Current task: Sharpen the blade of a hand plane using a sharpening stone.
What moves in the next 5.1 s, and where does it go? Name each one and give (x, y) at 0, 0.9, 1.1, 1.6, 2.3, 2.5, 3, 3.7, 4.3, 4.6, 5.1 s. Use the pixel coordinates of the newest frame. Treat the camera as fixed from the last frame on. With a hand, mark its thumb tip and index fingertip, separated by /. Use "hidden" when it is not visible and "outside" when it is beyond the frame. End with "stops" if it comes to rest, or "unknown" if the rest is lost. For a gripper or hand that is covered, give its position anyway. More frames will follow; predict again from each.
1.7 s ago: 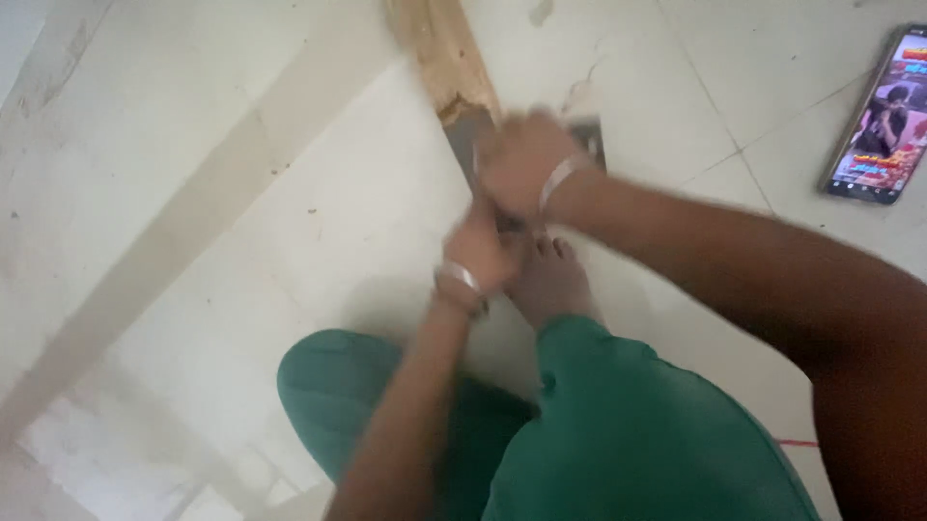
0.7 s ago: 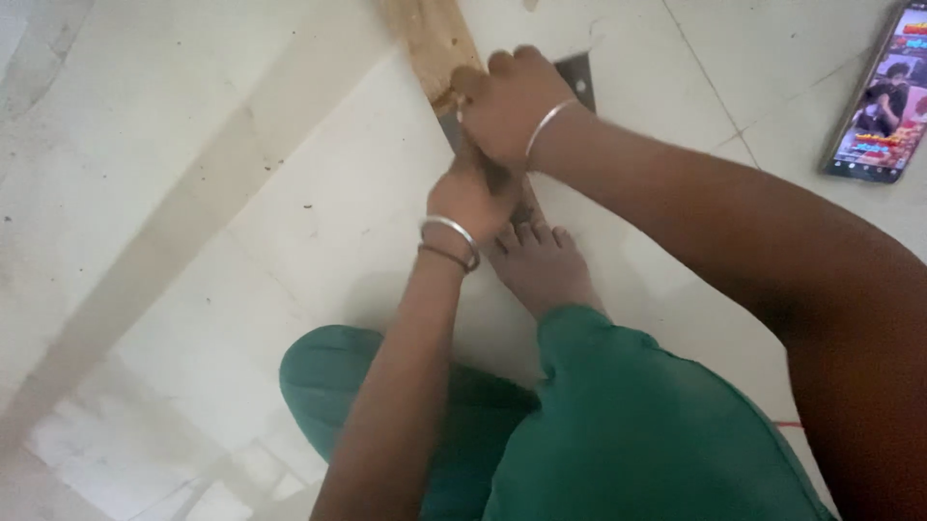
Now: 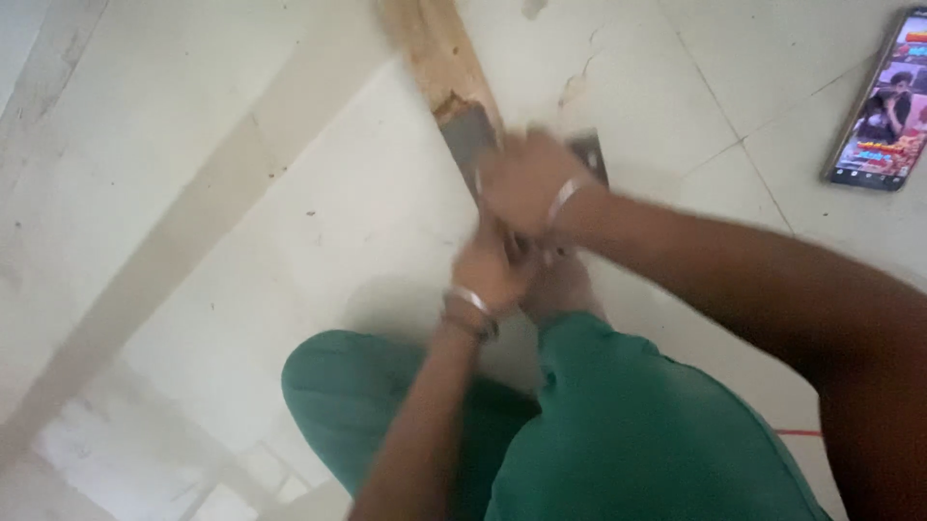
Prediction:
slotted metal hand plane blade: (587, 155) (588, 114) (599, 190) (602, 166) (602, 207) (565, 102) (581, 109) (580, 100) (591, 146) (592, 110) (595, 124)
left hand: (542, 250)/(510, 217) (534, 204)/(487, 151) (554, 276)/(505, 224) (550, 243)/(507, 205) (550, 276)/(502, 229) (522, 196)/(492, 178) (530, 198)/(490, 166) (526, 203)/(480, 162) (540, 238)/(504, 196) (544, 205)/(493, 155) (548, 211)/(507, 171)
right hand: (512, 204)/(512, 186) (492, 155)/(492, 141) (509, 226)/(514, 213) (506, 191)/(510, 173) (505, 226)/(507, 213) (481, 152)/(480, 137) (485, 151)/(487, 135) (507, 164)/(503, 138) (504, 200)/(508, 185) (504, 151)/(504, 134) (504, 166)/(507, 154)

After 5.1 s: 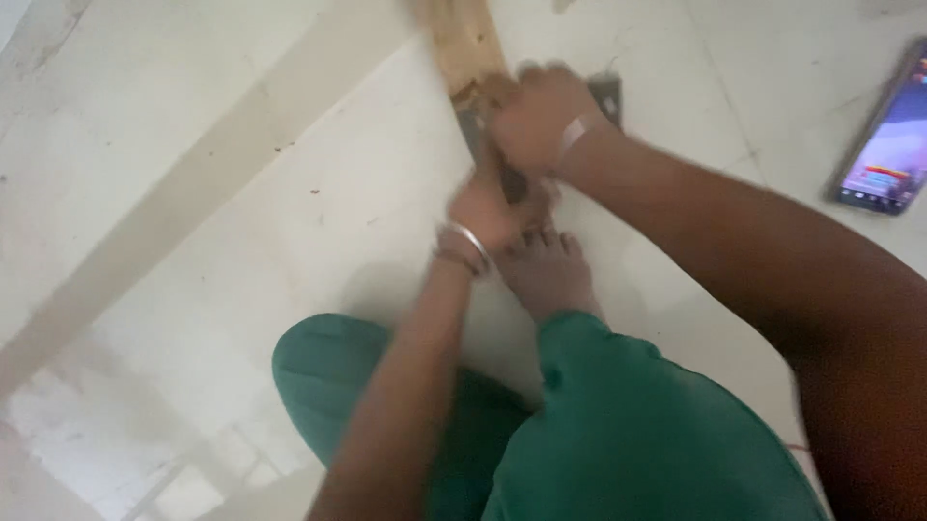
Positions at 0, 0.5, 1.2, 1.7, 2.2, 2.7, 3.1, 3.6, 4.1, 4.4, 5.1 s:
slotted metal hand plane blade: (605, 100) (604, 111) (603, 64) (596, 64) (590, 50) (590, 69) (594, 119) (606, 114) (610, 169) (613, 278) (612, 309)
left hand: (550, 187)/(512, 147) (551, 207)/(497, 150) (553, 179)/(511, 134) (544, 175)/(510, 129) (551, 171)/(516, 146) (549, 176)/(512, 139) (544, 214)/(505, 174) (553, 210)/(502, 149) (528, 254)/(488, 221) (535, 254)/(525, 209) (555, 273)/(547, 229)
right hand: (509, 138)/(514, 126) (504, 152)/(506, 139) (509, 118)/(511, 104) (505, 113)/(507, 92) (507, 106)/(520, 95) (504, 120)/(511, 105) (496, 163)/(505, 151) (514, 164)/(516, 151) (570, 190)/(576, 158) (619, 239)/(589, 266) (593, 266)/(575, 296)

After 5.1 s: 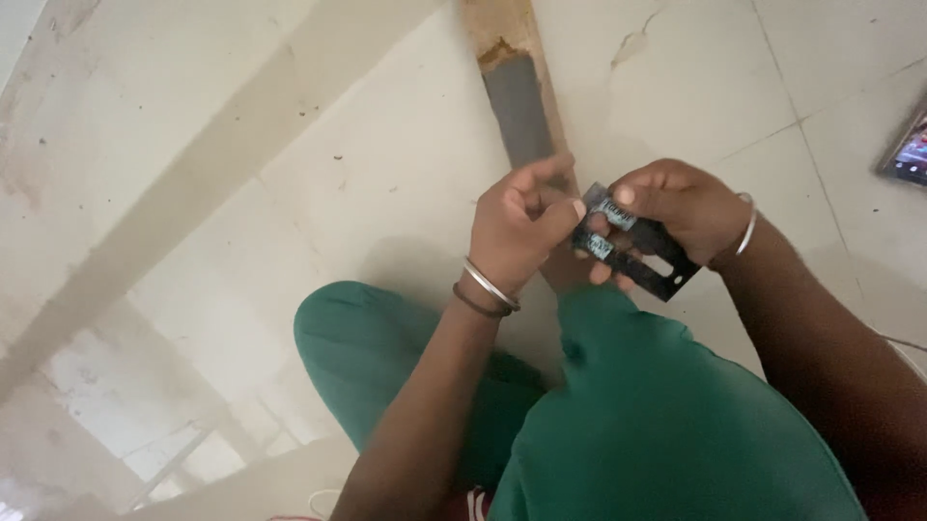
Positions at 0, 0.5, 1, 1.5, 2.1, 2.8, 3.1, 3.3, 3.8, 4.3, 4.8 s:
slotted metal hand plane blade: (634, 242) (612, 255) (656, 202) (646, 209) (596, 246) (610, 256) (613, 262) (610, 256) (607, 247) (603, 207) (592, 216)
left hand: (576, 204)/(567, 159) (537, 173)/(512, 161) (473, 199)/(463, 212) (459, 215)/(458, 159) (540, 217)/(547, 198) (541, 239)/(561, 246) (544, 252)/(555, 234) (563, 297)/(572, 263) (555, 252)/(557, 229) (545, 230)/(546, 202) (540, 193)/(554, 201)
right hand: (617, 194)/(595, 231) (588, 209)/(574, 243) (676, 146)/(645, 178) (662, 158)/(626, 189) (574, 211)/(564, 235) (577, 232)/(588, 258) (576, 239)/(587, 265) (575, 231)/(586, 261) (568, 227)/(587, 249) (583, 246)/(594, 203) (574, 246)/(580, 202)

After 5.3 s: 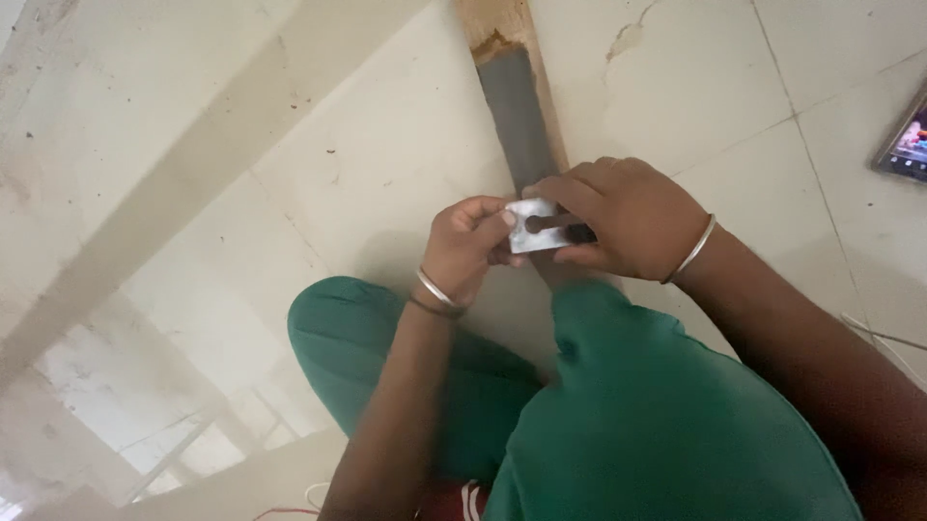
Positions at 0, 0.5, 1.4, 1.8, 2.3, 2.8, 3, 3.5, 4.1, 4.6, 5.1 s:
slotted metal hand plane blade: (562, 227) (562, 225) (587, 205) (595, 218) (603, 235) outside hidden hidden hidden (540, 150) (517, 128)
left hand: (511, 212)/(520, 217) (514, 237)/(520, 208) (524, 203)/(542, 188) (524, 223)/(546, 211) (531, 221)/(545, 219) (459, 241)/(451, 205) (427, 209)/(415, 176) (486, 197)/(475, 172) (487, 207)/(475, 180) (563, 231)/(546, 159) (575, 203)/(535, 125)
right hand: (561, 262)/(533, 192) (572, 256)/(550, 190) (586, 249)/(572, 167) (602, 250)/(575, 180) (595, 282)/(568, 198) (539, 222)/(525, 194) (532, 211)/(514, 188) (561, 228)/(543, 193) (556, 238)/(534, 195) (579, 196)/(555, 140) (557, 155)/(558, 114)

